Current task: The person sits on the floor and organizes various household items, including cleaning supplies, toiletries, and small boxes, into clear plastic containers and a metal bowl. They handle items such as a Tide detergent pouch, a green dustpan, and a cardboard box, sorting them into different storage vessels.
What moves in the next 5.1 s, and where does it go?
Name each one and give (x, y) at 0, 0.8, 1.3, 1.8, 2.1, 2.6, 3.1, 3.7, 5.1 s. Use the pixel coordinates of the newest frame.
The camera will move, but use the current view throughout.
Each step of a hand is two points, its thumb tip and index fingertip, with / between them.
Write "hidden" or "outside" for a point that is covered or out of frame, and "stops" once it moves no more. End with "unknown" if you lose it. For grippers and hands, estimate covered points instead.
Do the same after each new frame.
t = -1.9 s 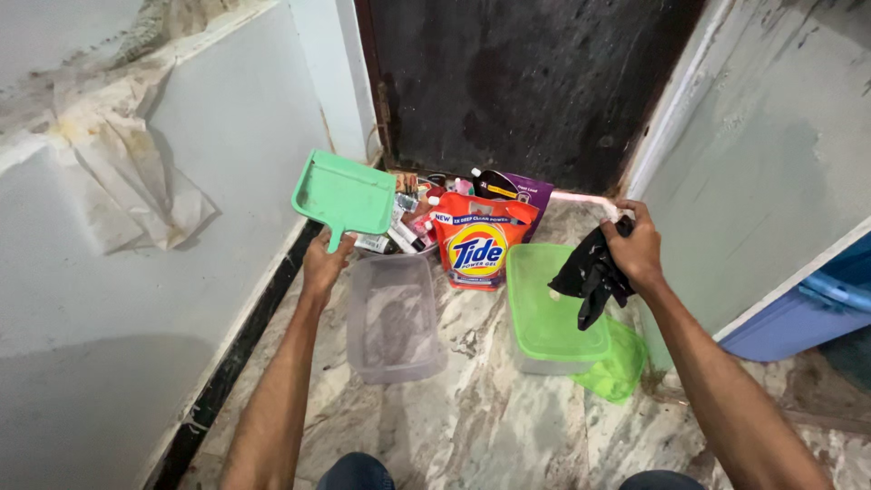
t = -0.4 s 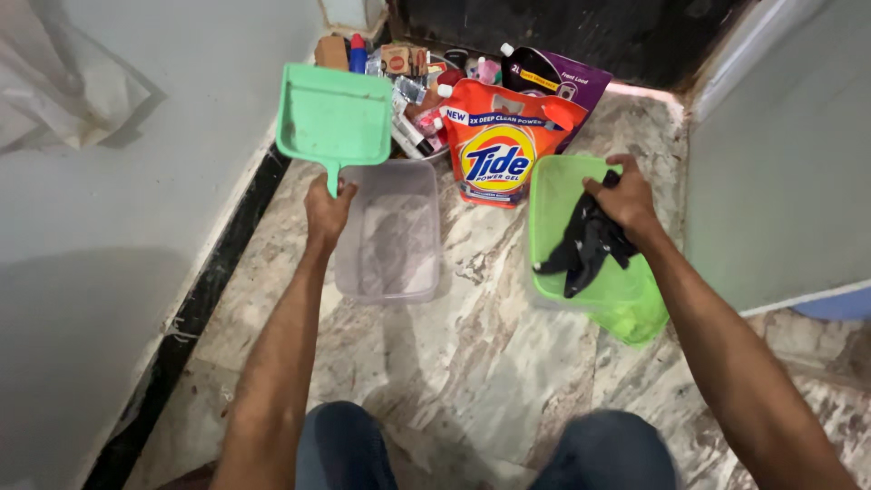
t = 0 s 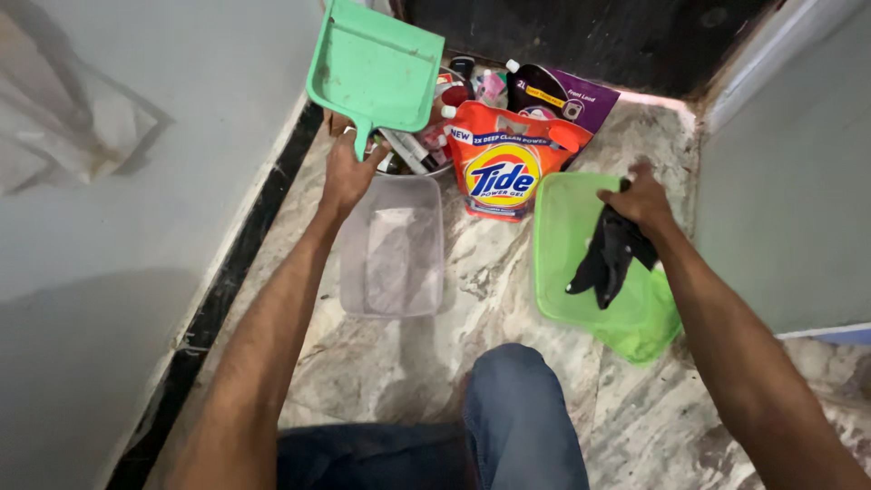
green dustpan: (374, 68) (322, 75) (294, 70) (276, 58) (277, 47) (440, 37) (660, 98) (696, 167) (686, 182)
black patterned cloth: (610, 255) (556, 155) (479, 95) (311, 130) (254, 117) (277, 192) (371, 158) (446, 145) (421, 158)
left hand: (386, 143)/(369, 141) (349, 101)/(337, 87) (342, 108)/(344, 100) (331, 98)/(314, 80) (335, 117)/(313, 103) (288, 185)/(281, 181) (360, 160)/(362, 156) (422, 149)/(426, 142) (399, 157)/(401, 152)
right hand: (599, 192)/(638, 166) (574, 79)/(573, 80) (553, 5)/(554, 6) (353, 90)/(353, 82) (322, 66)/(338, 54) (514, 16)/(525, 19) (719, 129)/(736, 126) (740, 195)/(734, 187) (771, 188)/(763, 163)

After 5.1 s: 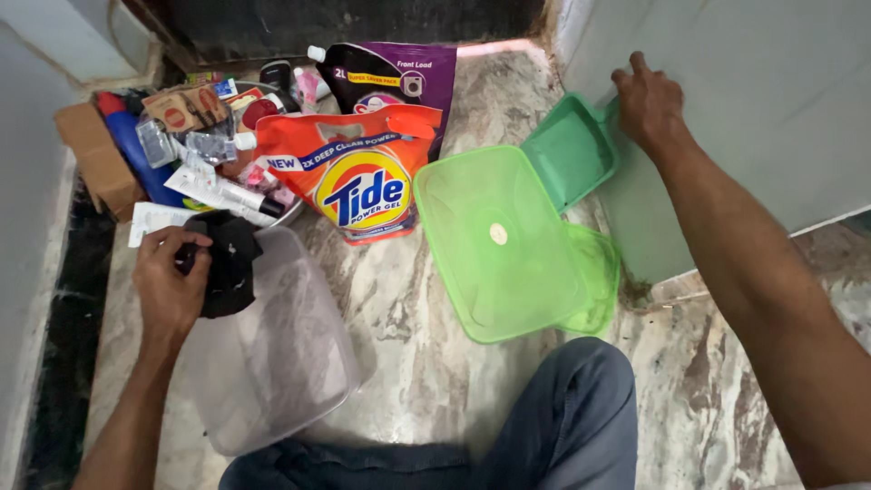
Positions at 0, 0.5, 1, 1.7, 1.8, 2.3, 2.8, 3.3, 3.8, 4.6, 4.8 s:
black patterned cloth: (225, 263) (124, 295) (138, 461) (128, 459) stops
green plastic lid: (498, 241) (489, 236) (451, 275) (476, 286) (453, 302) (402, 297) (386, 310) (369, 381) (422, 228) (501, 275) (492, 274)
clear plastic container: (497, 248) (493, 244) (467, 271) (495, 264) (473, 275) (415, 279) (405, 287) (400, 291) (393, 288) (364, 308) (362, 322)
left hand: (206, 251)/(205, 243) (75, 305)/(44, 279) (139, 404)/(115, 402) (184, 341)/(172, 320) (282, 293)/(275, 275) (364, 285)/(334, 258) (360, 254)/(320, 245) (302, 261)/(331, 249) (321, 307)/(315, 258) (300, 319)/(276, 298) (326, 311)/(294, 286)
right hand: (636, 104)/(617, 79) (501, 200)/(526, 151) (505, 209)/(517, 214) (538, 183)/(540, 182) (511, 196)/(508, 197) (436, 184)/(454, 159) (405, 205)/(432, 172) (397, 227)/(429, 191) (577, 18)/(593, 31) (546, 269)/(531, 265) (539, 302)/(527, 299)

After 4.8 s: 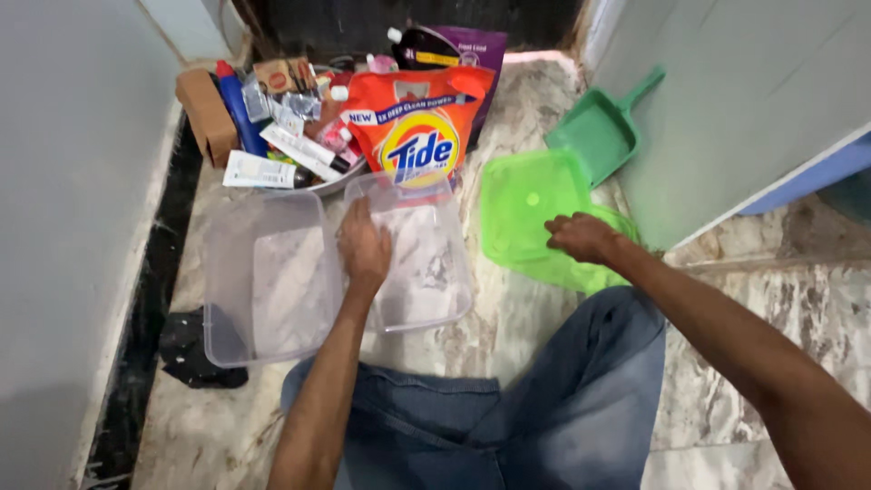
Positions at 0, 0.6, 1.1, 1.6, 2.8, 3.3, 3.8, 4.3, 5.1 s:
green plastic lid: (535, 204) (534, 215) (512, 214) (584, 87) (527, 142) outside outside (539, 39) (539, 39)
green plastic lid: (578, 261) (578, 261) (578, 261) (553, 208) (539, 127) outside outside (533, 25) (533, 25)
orange Tide detergent pouch: (414, 132) (414, 132) (414, 132) (414, 132) (414, 132) (414, 132) (429, 96) (425, 99) (432, 126)
purple and black detergent pouch: (452, 52) (452, 52) (452, 52) (452, 52) (452, 52) (452, 52) outside outside (500, 45)
left hand: (383, 229)/(362, 201) (523, 241)/(504, 204) (489, 239)/(466, 240) (506, 165)/(492, 143) (475, 135)/(465, 112) (505, 29)/outside (523, 38)/(482, 41) (521, 38)/(485, 31) (434, 75)/(438, 80)
right hand: (567, 254)/(555, 250) (565, 239)/(596, 200) (544, 231)/(566, 216) (612, 134)/(616, 127) (586, 128)/(599, 103) outside outside outside (520, 44)/(529, 54)

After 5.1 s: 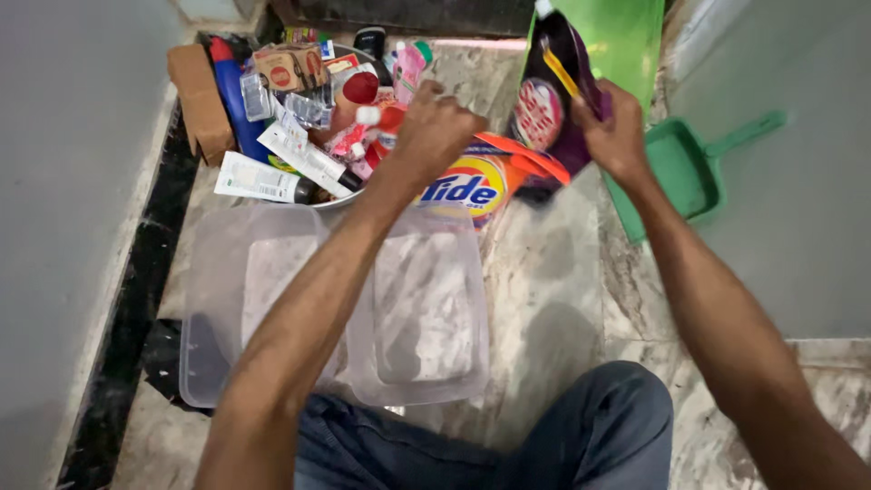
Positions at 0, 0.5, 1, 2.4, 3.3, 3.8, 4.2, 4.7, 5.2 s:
clear plastic container: (259, 299) (259, 299) (259, 299) (253, 316) (206, 309) (198, 292) (183, 277) (174, 266) (167, 266)
clear plastic container: (418, 306) (418, 306) (411, 308) (488, 292) (476, 300) stops
orange Tide detergent pouch: (463, 174) (584, 199) (558, 205) (572, 189) stops
purple and black detergent pouch: (555, 106) (667, 144) (633, 167) (666, 164) stops
metal bowl of toiletries: (310, 129) (310, 129) (310, 129) (310, 129) (323, 133) (348, 119) (436, 123) (428, 129) (430, 134)
plain brown cardboard box: (200, 102) (200, 102) (200, 102) (200, 102) (200, 102) (200, 102) (200, 102) (200, 102) (293, 209)
left hand: (470, 131)/(474, 135) (602, 169)/(636, 146) (370, 242)/(359, 203) (275, 254)/(249, 225) (190, 225)/(160, 228) (148, 213)/(117, 221) (196, 186)/(171, 194) (237, 205)/(200, 165) (246, 245)/(214, 211)
right hand: (579, 98)/(590, 111) (670, 187)/(697, 180) (549, 209)/(577, 151) (443, 309)/(460, 262) (372, 152)/(375, 153) (410, 125)/(411, 121) (501, 122)/(503, 122) (512, 132)/(543, 95) (278, 262)/(264, 195)

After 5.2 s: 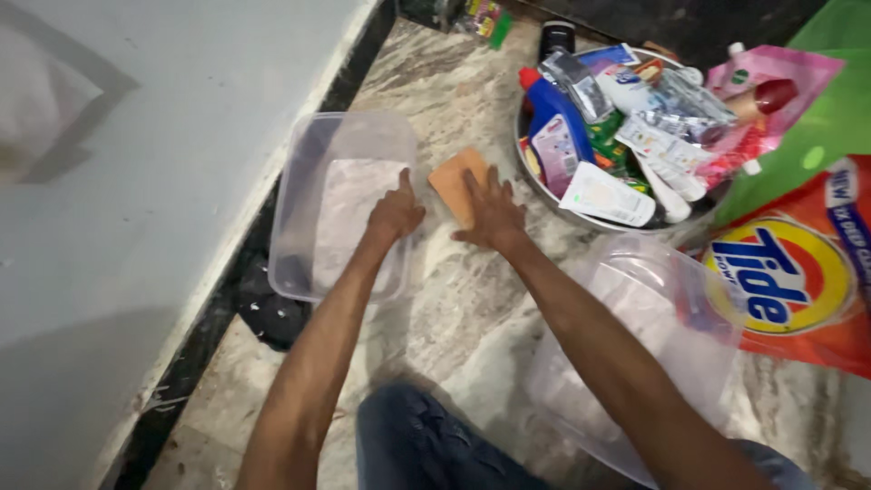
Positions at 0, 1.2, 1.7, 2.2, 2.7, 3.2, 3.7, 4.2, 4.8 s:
plain brown cardboard box: (461, 185) (487, 241) (487, 246) (485, 246) (485, 209) (535, 198) (568, 216) (568, 237) (593, 191)
left hand: (422, 209)/(401, 166) (486, 282)/(485, 246) (495, 282)/(460, 230) (440, 247)/(447, 240) (420, 207)/(431, 201) (469, 190)/(475, 163) (522, 214)/(516, 222) (536, 183)/(564, 133) (553, 86)/(565, 102)
right hand: (456, 238)/(467, 168) (492, 252)/(518, 235) (514, 246)/(518, 231) (526, 251)/(516, 236) (537, 209)/(508, 205) (566, 206)/(560, 185) (599, 236)/(563, 218) (597, 249)/(589, 210) (648, 207)/(630, 177)

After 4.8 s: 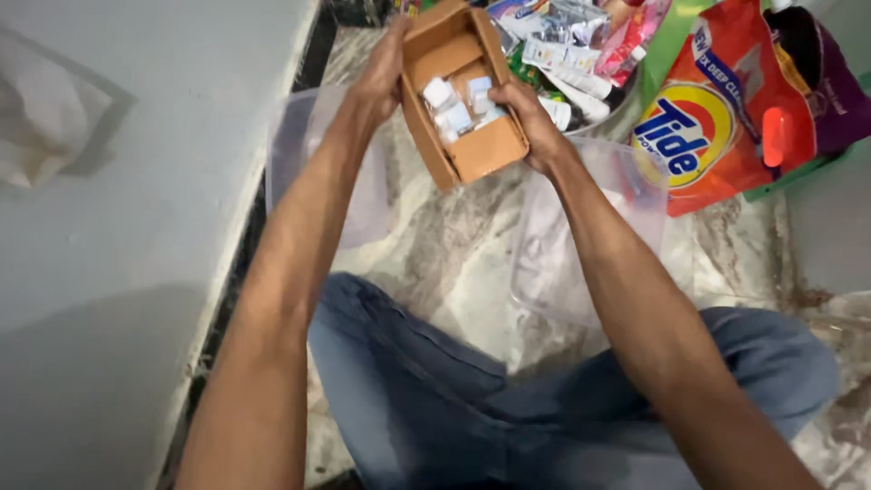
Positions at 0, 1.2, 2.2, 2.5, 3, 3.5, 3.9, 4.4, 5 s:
clear plastic container: (324, 166) (324, 166) (324, 166) (324, 166) (324, 166) (324, 166) (309, 169) (341, 131) (329, 94)
plain brown cardboard box: (460, 95) (406, 114) (350, 80) (343, 49) (347, 31) (423, 36) (401, 39) stops
left hand: (407, 22)/(430, 38) (348, 92)/(359, 90) (323, 50)/(328, 60) (357, 51)/(318, 49) (360, 35)/(319, 40) (419, 38)/(398, 29) (283, 98)/(273, 89) (313, 152)/(289, 120) (355, 130)/(338, 103)
right hand: (497, 92)/(489, 79) (437, 117)/(451, 98) (397, 103)/(393, 83) (389, 85)/(384, 70) (412, 193)/(409, 141) (417, 192)/(411, 139) (387, 187)/(401, 151) (384, 167)/(401, 155) (488, 130)/(496, 93)

